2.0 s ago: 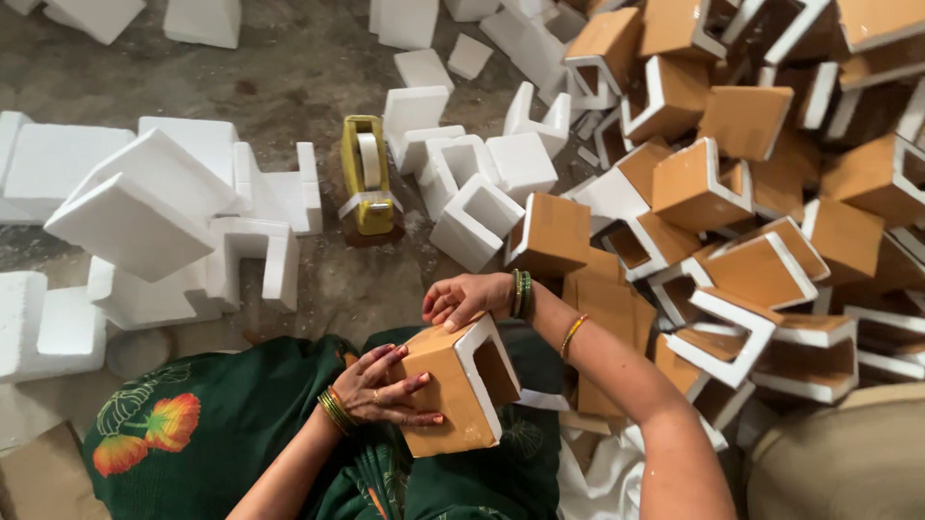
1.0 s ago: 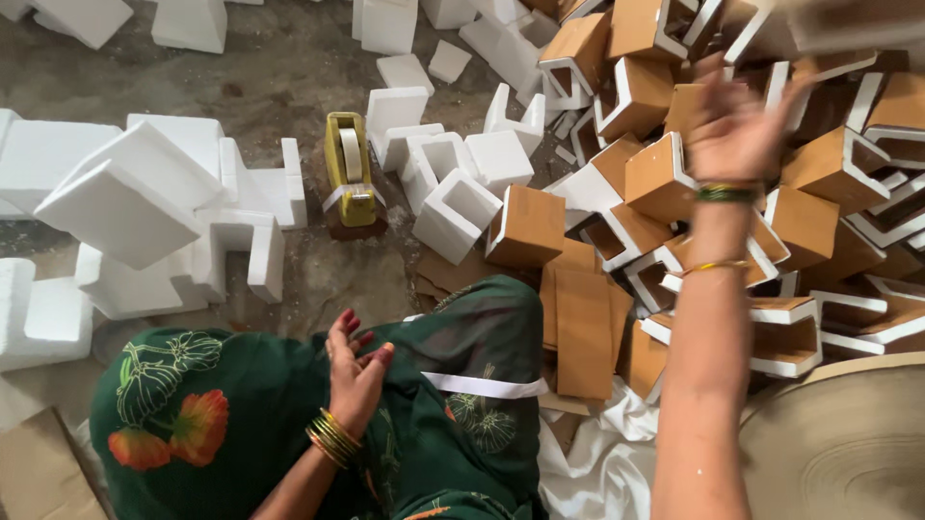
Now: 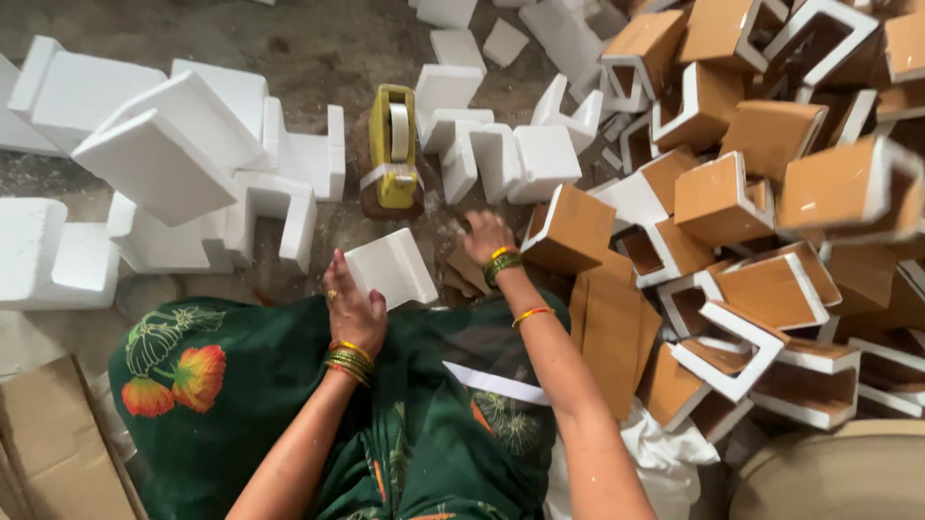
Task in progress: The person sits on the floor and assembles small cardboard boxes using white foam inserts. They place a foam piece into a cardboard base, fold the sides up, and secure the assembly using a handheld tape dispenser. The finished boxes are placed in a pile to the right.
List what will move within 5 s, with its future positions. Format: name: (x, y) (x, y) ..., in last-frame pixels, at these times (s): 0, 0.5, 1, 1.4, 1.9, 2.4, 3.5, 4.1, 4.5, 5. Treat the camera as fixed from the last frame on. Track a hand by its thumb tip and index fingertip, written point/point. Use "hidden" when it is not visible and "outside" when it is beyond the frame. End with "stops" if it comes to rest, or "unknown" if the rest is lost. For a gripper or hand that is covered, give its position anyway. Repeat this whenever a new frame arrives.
white U-shaped foam piece: (390, 270) (382, 270) (186, 278) (384, 254) (393, 236) (422, 274) (404, 275) (391, 285) (386, 249) (387, 237)
tan cardboard strip: (470, 269) (501, 219) (415, 257) (422, 286) (400, 295) (383, 289) (434, 251) (406, 243) (399, 292) (396, 294)
left hand: (373, 293)/(336, 251) (376, 294)/(316, 259) (253, 297)/(242, 284) (343, 281)/(307, 244) (333, 305)/(279, 289) (324, 282)/(314, 282) (397, 317)/(396, 293) (386, 313)/(388, 308) (410, 289)/(397, 267) (410, 278)/(393, 250)
right hand: (449, 250)/(467, 211) (502, 241)/(500, 230) (420, 289)/(420, 271) (418, 296)/(447, 253) (404, 274)/(419, 231) (423, 321)/(419, 305) (456, 272)/(449, 273) (430, 229)/(429, 223) (384, 222)/(385, 215) (386, 225)/(394, 206)

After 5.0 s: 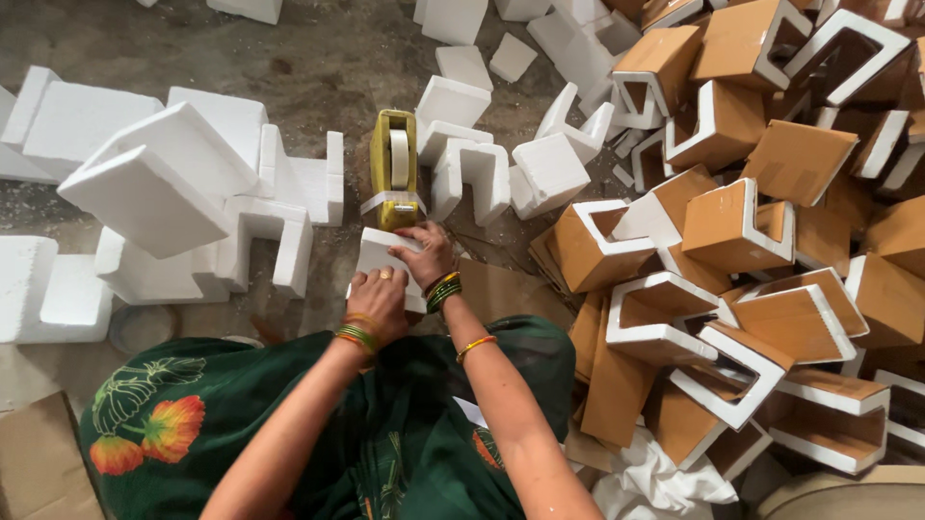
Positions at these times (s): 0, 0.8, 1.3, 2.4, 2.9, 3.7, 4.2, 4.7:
cardboard-covered U-shaped foam box: (662, 318) (662, 318) (662, 318) (662, 318) (662, 318) (644, 277) (547, 272) (547, 272)
tan cardboard strip: (397, 326) (380, 339) (392, 351) (411, 310) stops
orange-brown cardboard strip: (616, 390) (616, 390) (616, 390) (616, 390) (616, 390) (640, 362) (620, 344) (546, 270)
left hand: (413, 308)/(396, 278) (376, 240)/(373, 232) (396, 335)/(386, 303) (392, 293)/(395, 251) (396, 294)/(406, 258) (403, 301)/(408, 280) stops
right hand: (390, 252)/(399, 232) (408, 249)/(412, 238) (407, 242)/(415, 234) (411, 246)/(422, 231) (647, 426)/(668, 429) (669, 408)/(695, 401) (655, 418)/(661, 409) (588, 356)/(587, 358)

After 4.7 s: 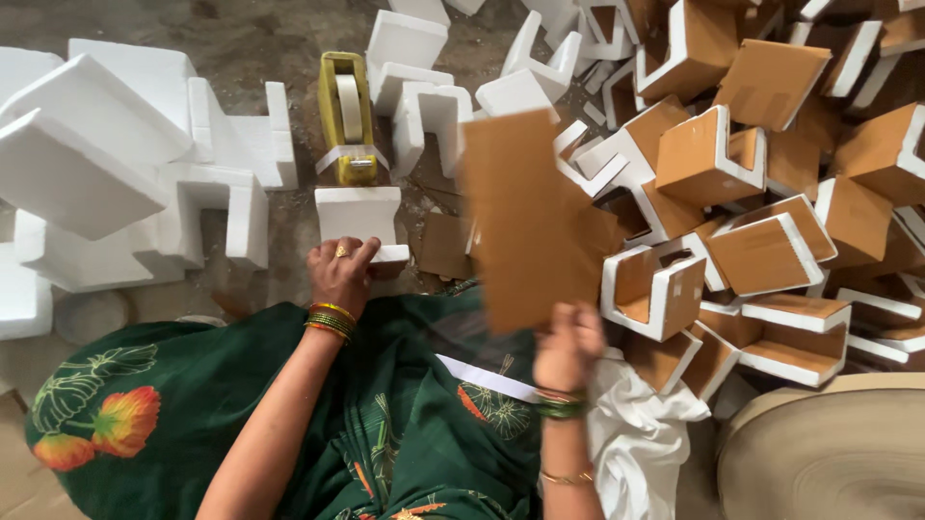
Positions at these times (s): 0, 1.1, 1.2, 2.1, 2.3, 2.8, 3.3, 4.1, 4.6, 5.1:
white U-shaped foam piece: (361, 225) (327, 223) (332, 228) (371, 266) (374, 264) (373, 250) (371, 249) (380, 251) (370, 267) (367, 265)
tan cardboard strip: (384, 270) hidden hidden (373, 313) (373, 313) (373, 313) (373, 313) (365, 318) (376, 343) (371, 342)
orange-brown cardboard strip: (520, 220) (368, 214) (365, 219) (362, 216) (366, 213) (369, 228) (369, 247) (374, 252) (369, 268) (366, 269)
left hand: (366, 267)/(375, 245) (353, 246)/(348, 231) (358, 255)/(344, 232) (334, 219)/(333, 220) (332, 225)/(333, 213) (346, 242)/(348, 231) (350, 237)/(327, 236) (353, 235)/(332, 194) (356, 243)/(343, 218) (350, 252)/(344, 227)
right hand: (569, 305)/(568, 307) (386, 218)/(394, 222) (384, 219)/(393, 221) (379, 212)/(386, 213) (386, 214)/(386, 209) (390, 227)/(391, 219) (378, 237)/(387, 229) (385, 234)/(385, 220) (381, 231)/(373, 203) (379, 244)/(379, 224)

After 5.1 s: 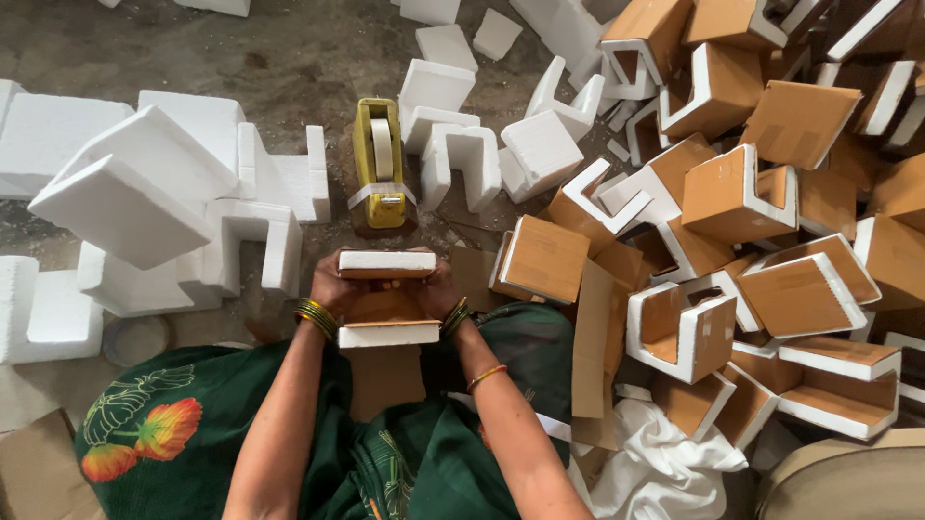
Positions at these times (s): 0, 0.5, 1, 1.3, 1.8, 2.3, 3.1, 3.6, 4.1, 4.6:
tan cardboard strip: (386, 376) (380, 364) (380, 359) (387, 356) (377, 366) (380, 378) (389, 367) (386, 381) (383, 362) (388, 354)
orange-brown cardboard strip: (386, 303) (378, 296) (380, 291) (390, 288) (391, 287) (390, 289) (399, 285) (396, 306) (395, 292) (393, 289)
left hand: (372, 285)/(368, 262) (376, 259)/(364, 251) (367, 247)/(364, 251) (376, 271)/(380, 240) (375, 264)/(386, 245) (379, 269)/(384, 248) (395, 272)/(371, 241) (382, 283)/(369, 249) (375, 275)/(372, 240) (357, 258)/(362, 243)
right hand: (400, 280)/(401, 260) (384, 279)/(392, 250) (397, 260)/(395, 248) (395, 258)/(393, 247) (391, 196)/(393, 196) (407, 293)/(404, 288) (409, 223)/(409, 230) (405, 285)/(403, 271) (393, 280)/(394, 261) (418, 280)/(411, 269)

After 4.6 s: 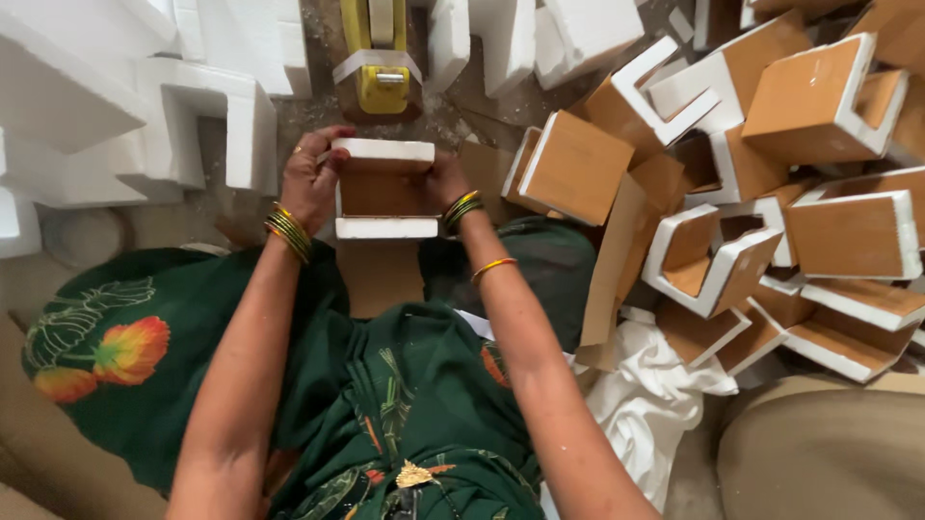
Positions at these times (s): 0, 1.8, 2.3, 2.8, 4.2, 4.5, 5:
white U-shaped foam piece: (386, 189) (399, 188) (407, 195) (403, 202) (381, 203) (385, 192) (388, 197)
tan cardboard strip: (380, 274) (392, 279) (400, 278) (381, 275) hidden hidden hidden
orange-brown cardboard strip: (384, 191) (398, 193) (407, 197) (405, 202) (381, 207) (388, 197) (394, 199)
left hand: (342, 153)/(347, 133) (372, 162)/(362, 136) (375, 177)/(368, 141) (370, 187)/(354, 155) (388, 154)/(374, 135) (383, 175)/(394, 138) (386, 172)/(390, 138)
right hand: (412, 179)/(405, 164) (400, 105)/(417, 113) (395, 136)/(404, 139) (406, 185)/(406, 154) (411, 186)/(412, 139) (412, 177)/(411, 132) (401, 53)/(403, 52)

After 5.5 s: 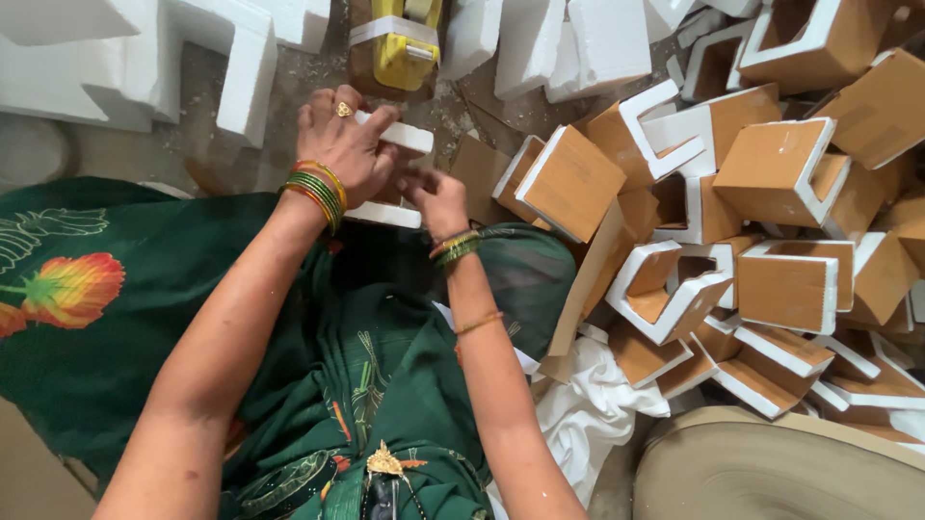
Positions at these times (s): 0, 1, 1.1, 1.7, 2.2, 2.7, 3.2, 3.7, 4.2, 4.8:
orange-brown cardboard strip: (390, 176) (392, 185) (393, 189) (381, 181) (395, 179) (371, 171) (370, 172) (377, 166) (379, 174) (396, 181)
left hand: (394, 151)/(396, 109) (384, 151)/(375, 122) (374, 140)/(375, 120) (359, 152)/(370, 109) (347, 144)/(378, 108) (361, 136)/(378, 105) (363, 136)/(378, 106) (363, 137)/(375, 104) (377, 150)/(375, 110) (382, 144)/(370, 98)
right hand: (404, 187)/(404, 173) (402, 161)/(401, 155) (406, 161)/(402, 147) (415, 174)/(419, 154) (431, 29)/(431, 41) (377, 179)/(388, 166) (387, 151)/(390, 163) (374, 170)/(384, 174) (410, 132)/(413, 136) (387, 118)/(400, 114)

